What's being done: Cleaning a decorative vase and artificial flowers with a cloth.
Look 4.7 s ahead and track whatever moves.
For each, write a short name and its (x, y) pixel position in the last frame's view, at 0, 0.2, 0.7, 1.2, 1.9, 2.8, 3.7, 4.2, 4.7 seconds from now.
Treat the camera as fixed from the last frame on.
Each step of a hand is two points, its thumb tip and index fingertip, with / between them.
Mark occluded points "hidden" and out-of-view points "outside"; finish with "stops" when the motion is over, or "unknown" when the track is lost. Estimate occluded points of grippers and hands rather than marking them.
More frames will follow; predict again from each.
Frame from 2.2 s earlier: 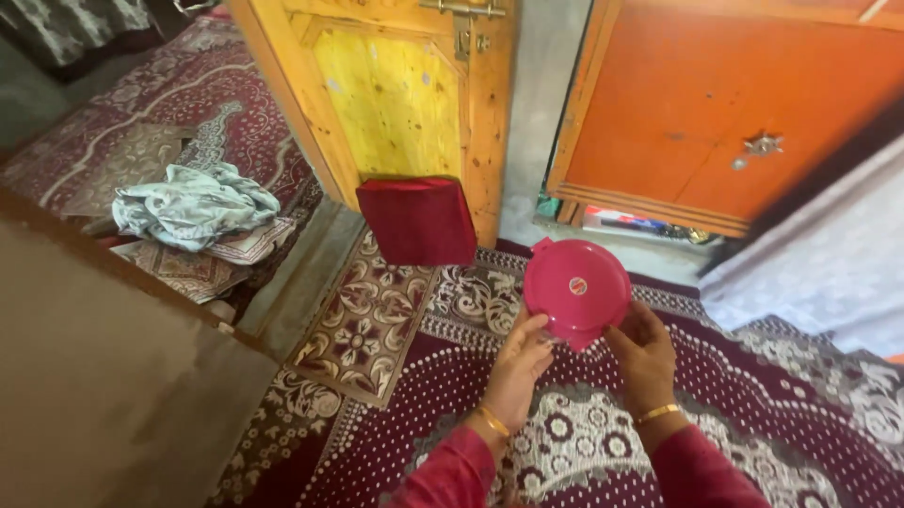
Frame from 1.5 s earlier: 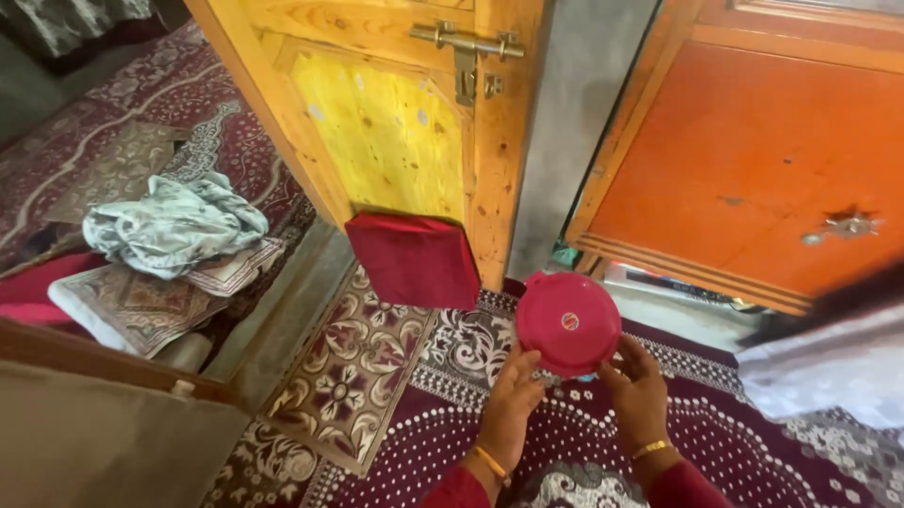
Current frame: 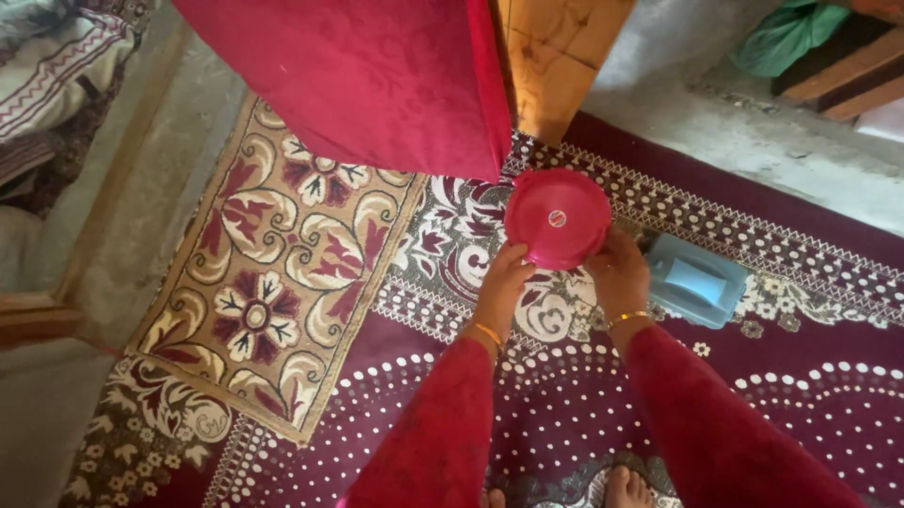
white tub with pink lid: (557, 219) (554, 227) (607, 270) (607, 270) (607, 270) (607, 270) hidden hidden hidden
left hand: (530, 265)/(527, 245) (537, 273)/(526, 252) (572, 382)/(532, 300) outside unknown
right hand: (587, 252)/(600, 228) (586, 261)/(600, 233) (642, 361)/(673, 296) unknown

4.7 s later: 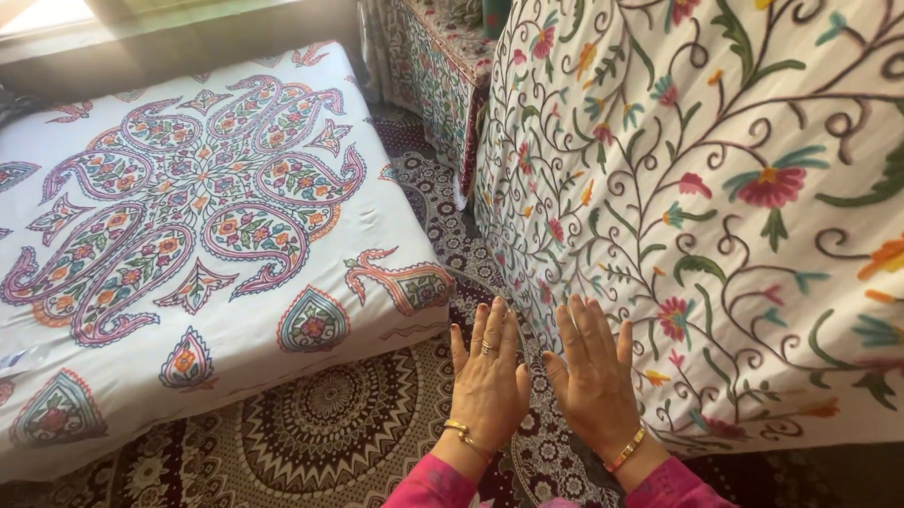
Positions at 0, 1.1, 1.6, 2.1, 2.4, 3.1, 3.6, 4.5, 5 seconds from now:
left hand: (521, 370)/(507, 312) (469, 184)/(456, 144) (418, 123)/(408, 87) (406, 60)/(394, 32) (394, 19)/outside outside outside outside outside
right hand: (547, 356)/(563, 306) (479, 164)/(483, 128) (426, 102)/(433, 71) (409, 42)/(414, 15) (397, 4)/outside outside outside outside outside

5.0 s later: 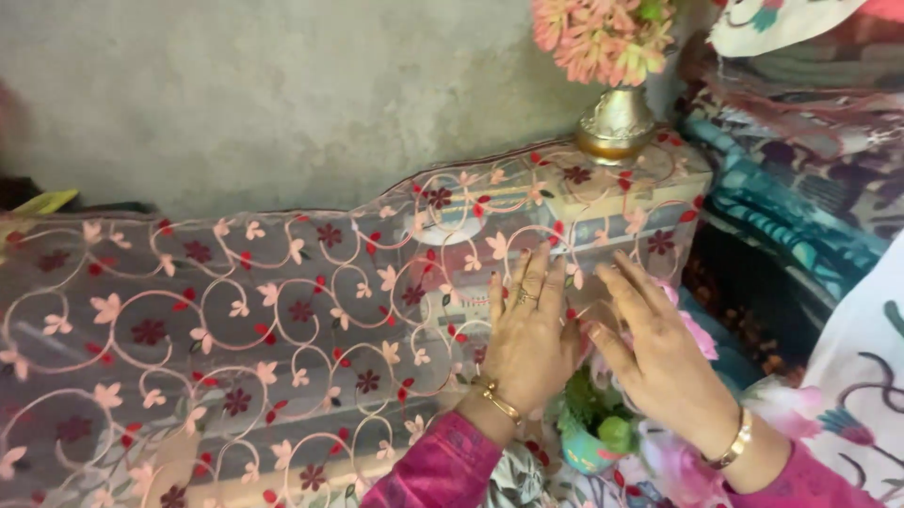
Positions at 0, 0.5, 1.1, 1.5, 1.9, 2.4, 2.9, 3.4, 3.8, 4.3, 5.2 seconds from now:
silver vase with amber band: (616, 124) (616, 124) (618, 127) (607, 135) (570, 181) (448, 338) (412, 407) (401, 424) (393, 428) (398, 403) (371, 407)
bunch of peach artificial flowers: (603, 35) (603, 35) (607, 24) (589, 25) (528, 68) (417, 230) (401, 331) (390, 354) (381, 358) (385, 328) (290, 399)
left hand: (576, 324)/(555, 258) (620, 194)/(596, 141) (610, 133)/(573, 111) (600, 144)/(572, 116) (556, 197)/(536, 156) (446, 346)/(451, 314) (405, 412)/(412, 401) (413, 423)/(411, 403) (396, 409)/(392, 396) (386, 385)/(387, 376) (306, 419)/(312, 427)
right hand: (597, 327)/(609, 266) (647, 196)/(654, 157) (640, 126)/(654, 108) (632, 134)/(639, 112) (593, 183)/(603, 150) (473, 347)/(500, 303) (415, 421)/(422, 394) (410, 428)/(424, 399) (418, 421)/(436, 387) (400, 414)/(408, 408) (390, 418)/(400, 404)

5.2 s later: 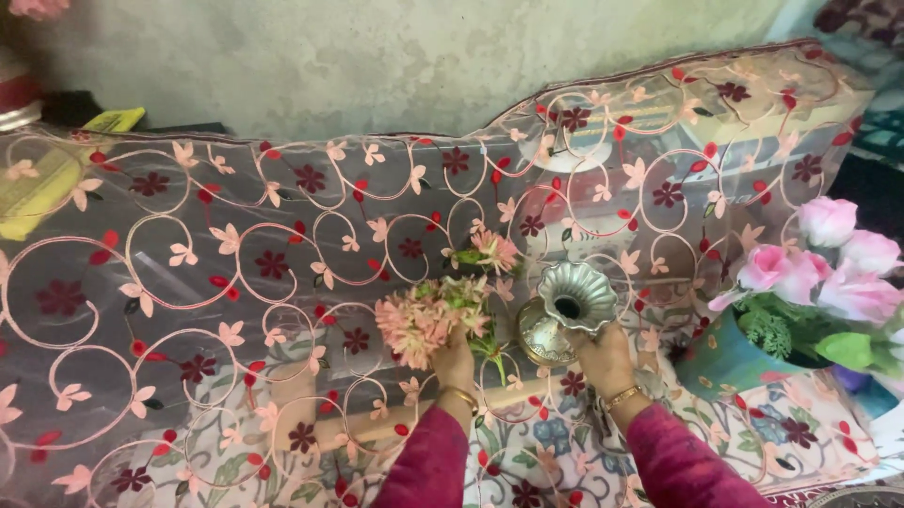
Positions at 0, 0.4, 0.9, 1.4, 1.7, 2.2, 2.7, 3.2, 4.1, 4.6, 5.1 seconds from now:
silver vase with amber band: (561, 316) (576, 310) (577, 309) (596, 321) (645, 350) (737, 408) (811, 439) outside outside outside outside
grey cleaning cloth: (640, 370) (640, 370) (640, 370) (667, 348) (710, 327) (830, 425) outside outside outside outside outside
left hand: (458, 327)/(456, 335) (581, 362)/(529, 316) (590, 335)/(543, 292) (613, 334)/(587, 312) (657, 364)/(647, 340) (749, 434)/(734, 407) (827, 460)/(809, 441) outside outside outside outside
right hand: (566, 328)/(570, 316) (579, 331)/(582, 324) (604, 354)/(614, 335) (674, 364)/(694, 331) (697, 349)/(696, 321) (788, 446)/(811, 414) outside outside outside outside outside

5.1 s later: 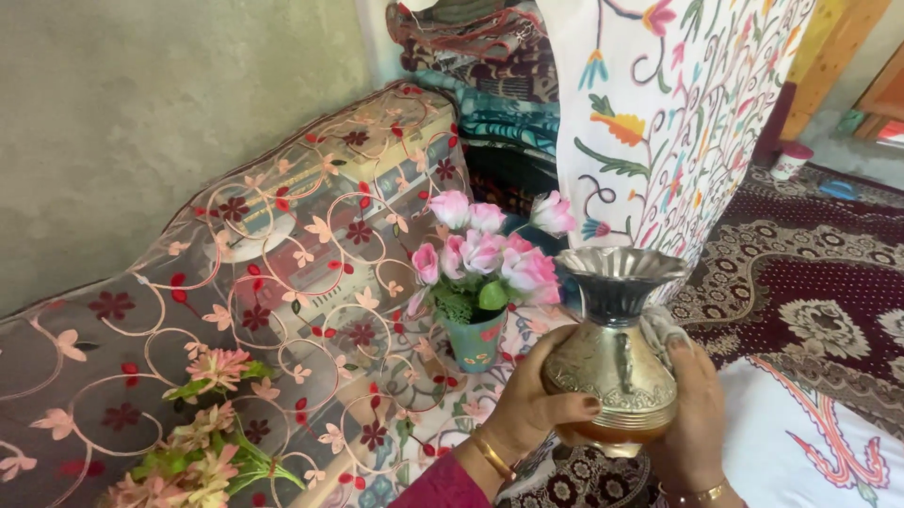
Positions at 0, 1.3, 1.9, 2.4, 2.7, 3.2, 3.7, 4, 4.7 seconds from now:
silver vase with amber band: (613, 356) (615, 337) (564, 336) (538, 332) (493, 336) (421, 361) (406, 369) (401, 368) (404, 362)
grey cleaning cloth: (661, 333) (677, 328) (617, 371) (509, 357) (493, 402) (444, 310) (399, 326) (398, 327) (408, 292)
left hand: (589, 405)/(592, 332) (615, 396)/(579, 316) (576, 402)/(537, 326) (532, 394)/(489, 326) (488, 396)/(445, 330) (415, 429)/(388, 338) (408, 432)/(371, 342) (409, 427)/(369, 344) (407, 424)/(368, 346)
right hand: (684, 345)/(653, 335) (685, 344)/(670, 323) (620, 411)/(612, 378) (509, 413)/(497, 364) (508, 426)/(471, 393) (497, 345)/(475, 362) (417, 344)/(374, 323) (407, 340)/(371, 328) (419, 297)/(398, 270)

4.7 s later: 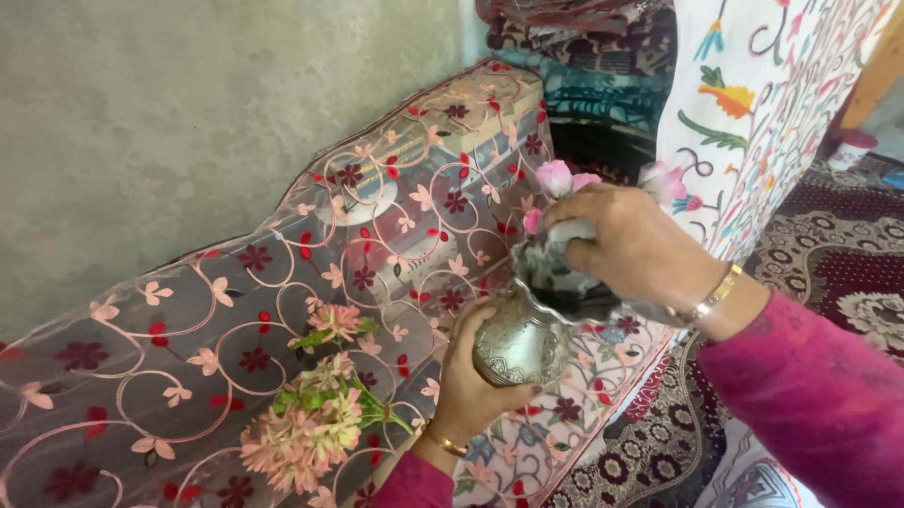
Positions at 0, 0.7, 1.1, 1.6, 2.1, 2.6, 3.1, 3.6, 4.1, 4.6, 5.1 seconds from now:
silver vase with amber band: (530, 327) (524, 334) (522, 334) (515, 319) (534, 311) (532, 316) (545, 308) (626, 311) (711, 303) (787, 314) (787, 319)
grey cleaning cloth: (558, 257) (562, 272) (570, 281) (553, 297) (588, 288) (588, 299) (601, 301) (689, 330) (802, 333) (863, 353) (893, 349)
left hand: (532, 386)/(494, 310) (530, 394)/(497, 316) (530, 397)/(493, 317) (521, 354)/(489, 308) (519, 339)/(512, 312) (533, 341)/(509, 313) (548, 344)/(522, 312) (627, 349)/(595, 306) (726, 347)/(680, 295) (790, 352)/(744, 303) (783, 359)/(749, 305)
right hand: (571, 262)/(548, 236) (576, 272)/(547, 246) (579, 295)/(550, 275) (580, 302)/(569, 271) (602, 311)/(604, 288) (594, 314)/(593, 285) (615, 304)/(610, 279) (707, 327)/(688, 306) (774, 376)/(805, 346) (865, 379)/(888, 370) outside

